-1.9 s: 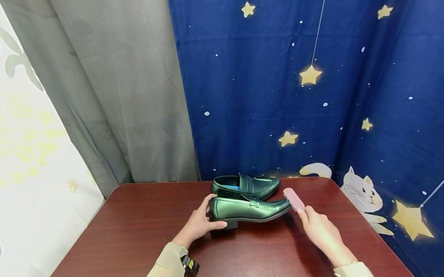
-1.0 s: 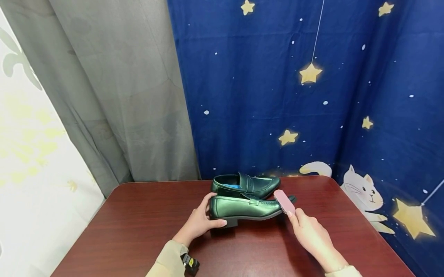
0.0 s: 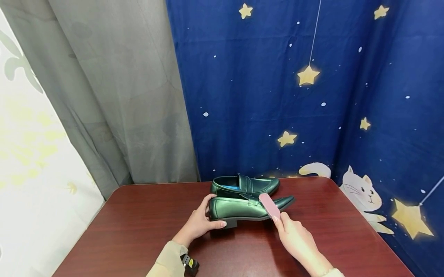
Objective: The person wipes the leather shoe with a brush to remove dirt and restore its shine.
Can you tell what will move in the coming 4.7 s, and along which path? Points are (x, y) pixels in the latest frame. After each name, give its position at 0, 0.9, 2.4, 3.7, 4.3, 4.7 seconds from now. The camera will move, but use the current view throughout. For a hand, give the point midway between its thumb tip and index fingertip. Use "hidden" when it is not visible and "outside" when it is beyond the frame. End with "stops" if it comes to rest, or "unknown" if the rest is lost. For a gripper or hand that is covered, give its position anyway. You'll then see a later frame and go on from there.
dark green leather loafer: (249, 209) (248, 209) (250, 211) (255, 219) (252, 228) (254, 227)
pink shoe brush: (270, 206) (260, 205) (228, 213) (229, 217) (247, 207) (252, 210)
left hand: (216, 209) (216, 210) (217, 211) (220, 219) (221, 228) (222, 229)
right hand: (274, 222) (263, 222) (233, 227) (234, 232) (251, 223) (256, 226)

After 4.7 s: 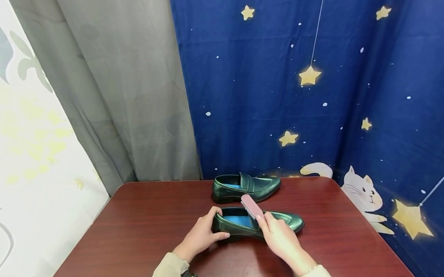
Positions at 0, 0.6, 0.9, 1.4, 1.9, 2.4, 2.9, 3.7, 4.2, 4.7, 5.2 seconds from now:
pink shoe brush: (253, 208) (259, 215) (262, 216) (272, 218) (284, 220) (295, 220) (298, 220) (297, 220) (297, 220) (296, 217) (295, 214)
left hand: (222, 225) (222, 225) (221, 226) (222, 225) (222, 225) (222, 225) (222, 219) (219, 209) (220, 214) stops
right hand: (256, 223) (264, 230) (267, 231) (275, 233) (287, 234) (298, 235) (301, 237) (301, 237) (301, 236) (300, 234) (297, 231)

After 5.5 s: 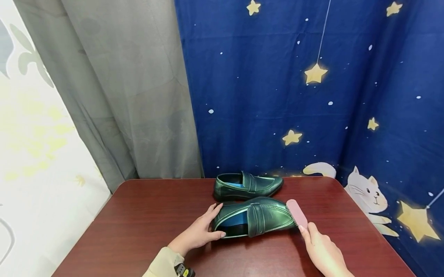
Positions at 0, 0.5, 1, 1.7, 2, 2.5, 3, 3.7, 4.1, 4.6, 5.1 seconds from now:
pink shoe brush: (297, 213) (296, 213) (295, 210) (302, 208) (302, 210) (295, 207) (287, 205) (271, 203) (262, 204) (251, 206) (238, 211)
right hand: (300, 231) (298, 231) (297, 228) (305, 226) (306, 227) (298, 226) (288, 222) (273, 218) (265, 220) (256, 223) (243, 227)

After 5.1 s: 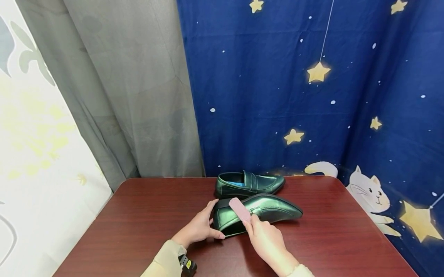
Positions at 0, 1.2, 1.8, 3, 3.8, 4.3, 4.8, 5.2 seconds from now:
pink shoe brush: (240, 210) (221, 223) (225, 220) (245, 207) (264, 202) (276, 203) (288, 204) (296, 207)
right hand: (245, 227) (225, 237) (231, 234) (250, 221) (267, 217) (279, 217) (291, 221) (298, 224)

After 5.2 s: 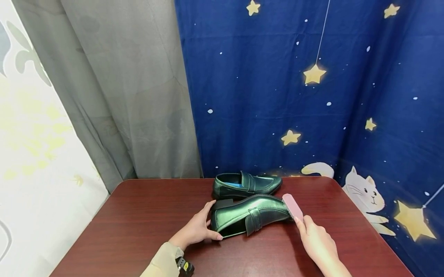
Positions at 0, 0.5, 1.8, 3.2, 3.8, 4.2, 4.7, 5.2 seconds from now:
pink shoe brush: (293, 207) (302, 206) (290, 206) (261, 204) (251, 207) (245, 209) (236, 214) (225, 220)
right hand: (295, 224) (305, 221) (293, 222) (265, 220) (256, 224) (251, 226) (242, 230) (231, 236)

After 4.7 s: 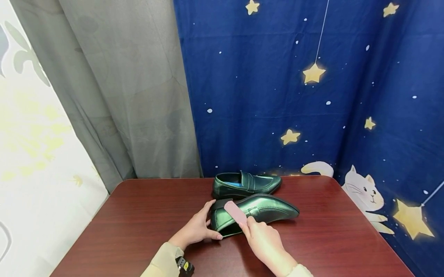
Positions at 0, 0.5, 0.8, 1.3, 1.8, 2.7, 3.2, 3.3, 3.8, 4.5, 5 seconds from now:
pink shoe brush: (236, 213) (225, 220) (221, 223) (219, 223) (224, 220) (238, 210) (243, 207) (243, 207) (245, 206) (262, 203) (276, 204)
right hand: (241, 229) (231, 235) (226, 238) (226, 238) (231, 235) (244, 225) (249, 223) (249, 223) (251, 222) (266, 218) (279, 220)

